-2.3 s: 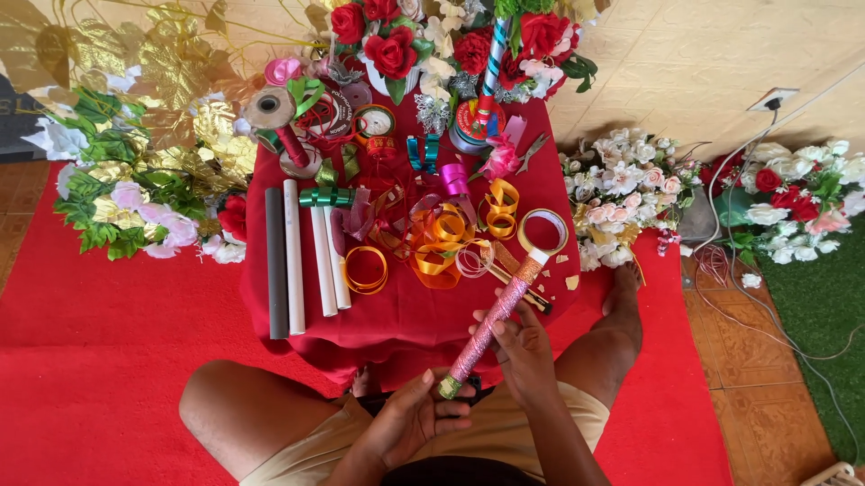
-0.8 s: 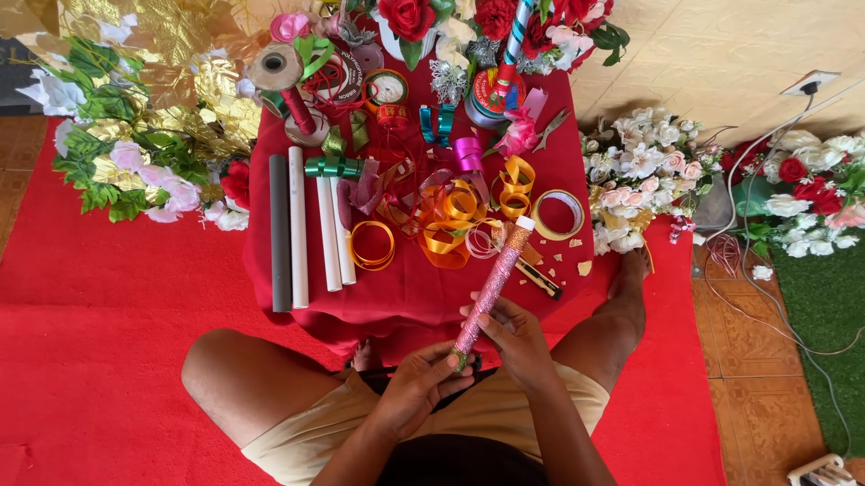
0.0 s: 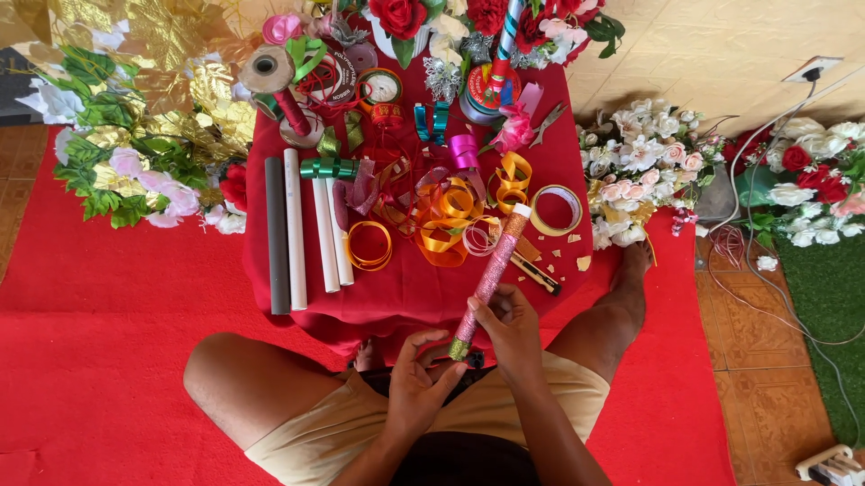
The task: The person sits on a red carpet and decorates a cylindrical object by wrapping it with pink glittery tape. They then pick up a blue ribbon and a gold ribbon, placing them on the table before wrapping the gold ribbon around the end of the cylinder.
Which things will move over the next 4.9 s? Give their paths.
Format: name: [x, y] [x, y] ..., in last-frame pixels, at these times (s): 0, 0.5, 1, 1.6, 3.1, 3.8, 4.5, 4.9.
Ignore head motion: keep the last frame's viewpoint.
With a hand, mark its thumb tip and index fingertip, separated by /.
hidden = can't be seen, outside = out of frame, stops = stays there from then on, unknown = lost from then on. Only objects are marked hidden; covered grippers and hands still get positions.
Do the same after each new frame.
pink glitter-wrapped tube: [491, 281] [498, 280] [432, 272] [410, 261] [409, 256] [410, 253] [412, 256] [425, 287]
left hand: [462, 366]/[445, 338] [464, 356]/[462, 348] [415, 383]/[416, 384] [402, 373]/[406, 368] [412, 311]/[435, 309] [415, 308]/[438, 304] [423, 314]/[439, 307] [432, 358]/[452, 351]
right hand: [472, 301]/[482, 294] [472, 296]/[493, 295] [420, 298]/[436, 282] [432, 287]/[437, 282] [446, 271]/[445, 275] [448, 270]/[447, 274] [436, 273]/[438, 270] [443, 285]/[418, 277]

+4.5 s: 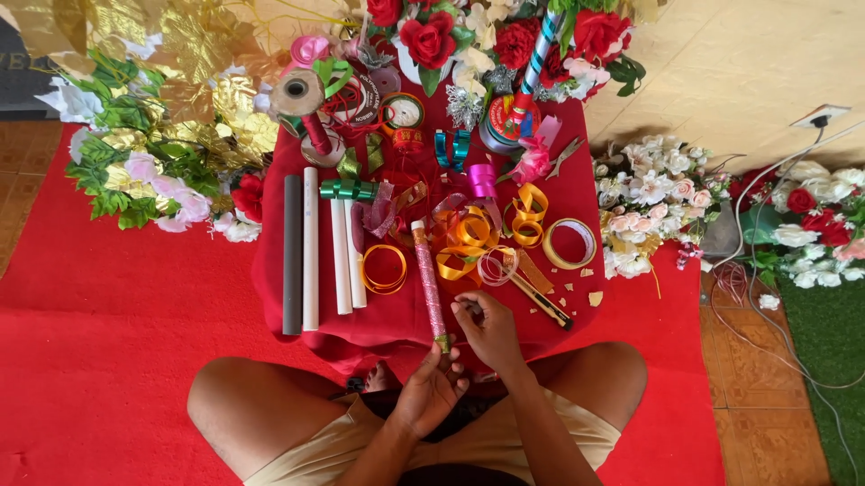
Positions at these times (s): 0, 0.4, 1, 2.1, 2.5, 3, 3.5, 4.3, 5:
pink glitter-wrapped tube: [430, 286] [445, 322] [462, 340] [454, 331] [459, 314] stops
left hand: [437, 344]/[453, 337] [447, 393]/[467, 387] [444, 376]/[455, 367] [428, 363]/[435, 358] [417, 376]/[426, 374] [416, 374]/[423, 370] [420, 374]/[425, 371] [421, 379]/[423, 376] [423, 382]/[426, 381]
right hand: [454, 306]/[455, 301] [465, 323]/[437, 311] [454, 344]/[456, 332] [446, 345]/[457, 324] [452, 321]/[458, 301] [522, 252]/[527, 234] [497, 323]/[496, 309] [521, 316]/[522, 294] [532, 246]/[530, 239]

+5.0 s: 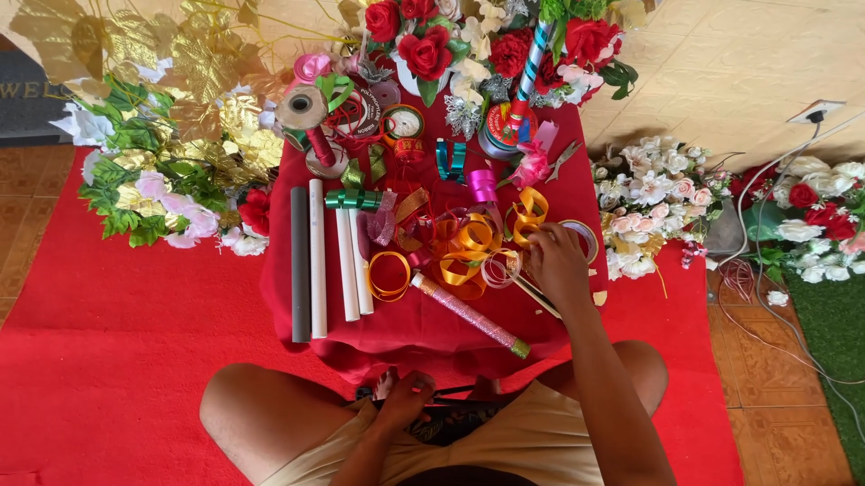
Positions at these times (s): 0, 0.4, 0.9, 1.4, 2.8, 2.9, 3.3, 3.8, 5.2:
pink glitter-wrapped tube: [470, 315] [470, 315] [470, 315] [470, 315] [460, 344] [449, 350] [434, 358] [440, 368] [481, 310]
left hand: [431, 387]/[435, 385] [433, 386]/[435, 384] [431, 387]/[435, 386] [429, 387]/[435, 384] [449, 357]/[453, 331] [444, 352]/[457, 330] [440, 364]/[435, 351] [439, 367]/[447, 357] [435, 388]/[438, 393]
right hand: [534, 247]/[532, 240] [514, 257]/[512, 250] [511, 273]/[511, 272] [544, 268]/[539, 258] [483, 383]/[474, 378] [474, 384]/[463, 382] [444, 400]/[441, 379] [451, 408]/[438, 393] [514, 325]/[512, 297]

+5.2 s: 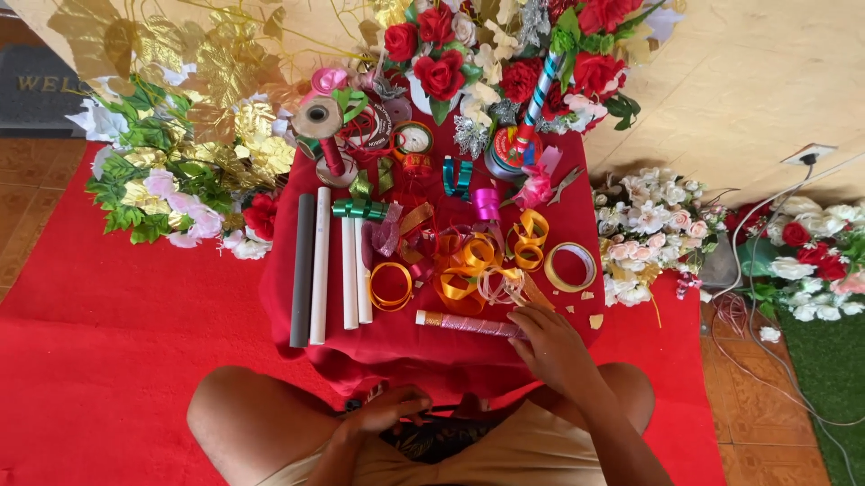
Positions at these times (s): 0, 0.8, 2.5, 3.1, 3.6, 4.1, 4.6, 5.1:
pink glitter-wrapped tube: [478, 325] [479, 326] [479, 326] [479, 326] [479, 326] [484, 323] [488, 321] [454, 339]
thin red ribbon strand: hidden hidden [638, 336] [557, 401] [522, 388] [543, 386] [566, 375] [494, 371]
left hand: [428, 401]/[431, 406] [425, 380]/[427, 378] [386, 293]/[392, 292] [511, 429]/[514, 427] [468, 365]/[476, 346] [475, 331]/[487, 315] [470, 328]/[489, 312] [454, 343]/[469, 332]
right hand: [511, 341]/[510, 313] [482, 163]/[472, 165] outside [606, 399]/[628, 365] [525, 391]/[518, 400] [554, 382]/[538, 388] [584, 376]/[566, 377] [524, 381]/[509, 377]

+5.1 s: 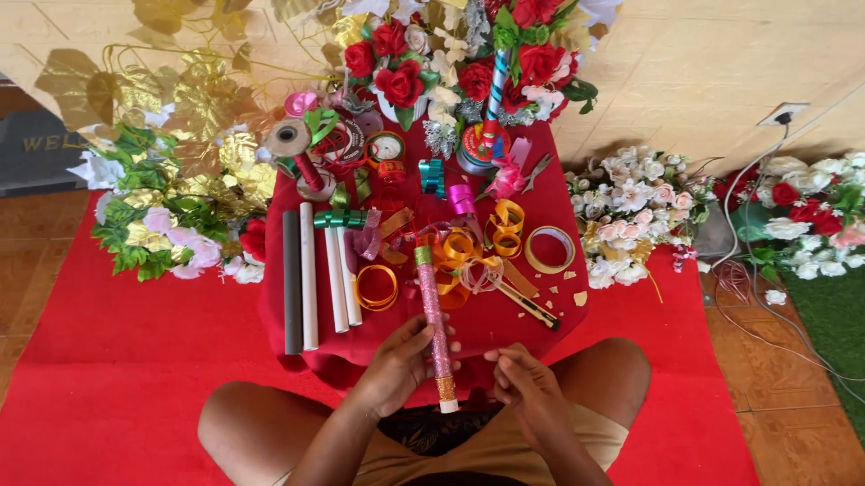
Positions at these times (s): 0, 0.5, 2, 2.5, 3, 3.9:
pink glitter-wrapped tube: [435, 328] [431, 342] [451, 354] stops
thin red ribbon strand: [476, 354] [446, 378] [449, 349] [463, 329] stops
left hand: [431, 329]/[446, 318] [426, 344]/[444, 340] [450, 356]/[467, 348] [452, 360]/[467, 350] stops
right hand: [506, 360]/[491, 358] [454, 381]/[445, 380] [452, 351]/[447, 349] [466, 335]/[463, 326] [465, 334]/[464, 319] [467, 332]/[465, 330]

